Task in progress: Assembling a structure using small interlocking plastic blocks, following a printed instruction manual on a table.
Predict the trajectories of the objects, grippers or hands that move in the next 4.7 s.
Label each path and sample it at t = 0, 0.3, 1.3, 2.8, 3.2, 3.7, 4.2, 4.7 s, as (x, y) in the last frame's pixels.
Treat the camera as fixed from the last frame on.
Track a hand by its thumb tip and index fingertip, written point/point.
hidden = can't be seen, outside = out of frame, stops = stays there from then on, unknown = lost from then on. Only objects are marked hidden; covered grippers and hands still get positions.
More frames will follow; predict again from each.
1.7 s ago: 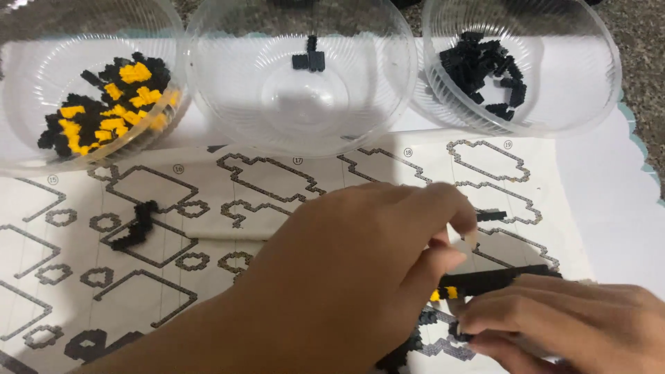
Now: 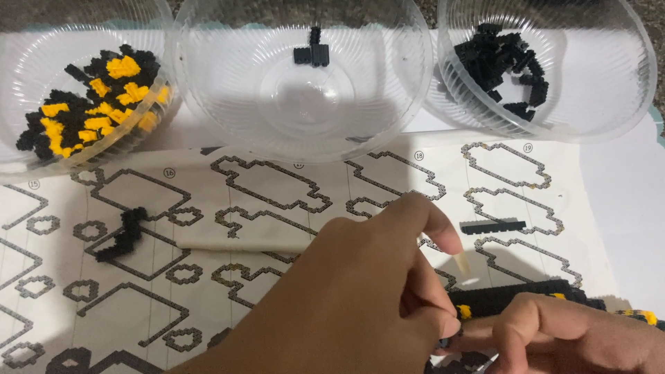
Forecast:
small white plastic hammer: (270, 243) (270, 243) (270, 243) (306, 277) outside outside (388, 340) outside
left hand: (429, 314)/(452, 262) (435, 314)/(454, 256) (430, 317)/(449, 262) (304, 339)/(337, 265) outside outside outside/(427, 335) outside
right hand: outside (521, 373)/outside outside/(506, 357) unknown

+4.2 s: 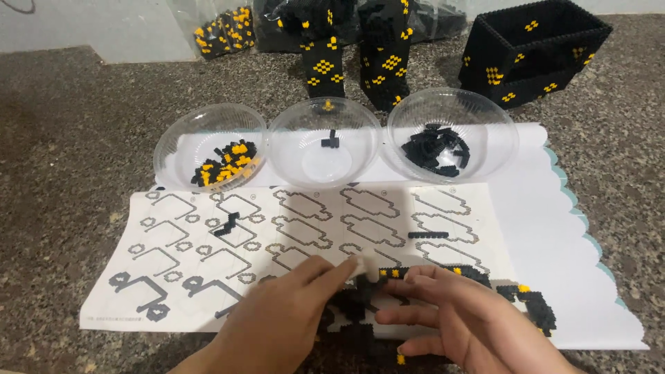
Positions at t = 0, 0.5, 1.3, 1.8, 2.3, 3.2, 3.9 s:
small white plastic hammer: (345, 270) (352, 261) (339, 272) (344, 280) (344, 281) (340, 268) (342, 217)
left hand: (318, 305)/(359, 260) (323, 293)/(363, 250) (313, 301)/(349, 266) (332, 302)/(352, 274) (327, 304)/(352, 274) (330, 287)/(350, 262) (334, 227)/(348, 212)
right hand: (380, 257)/(384, 287) (382, 248)/(390, 285) (416, 266)/(429, 300) (411, 269)/(399, 287) (409, 274)/(391, 283) (410, 300)/(399, 282) (412, 323)/(397, 313)

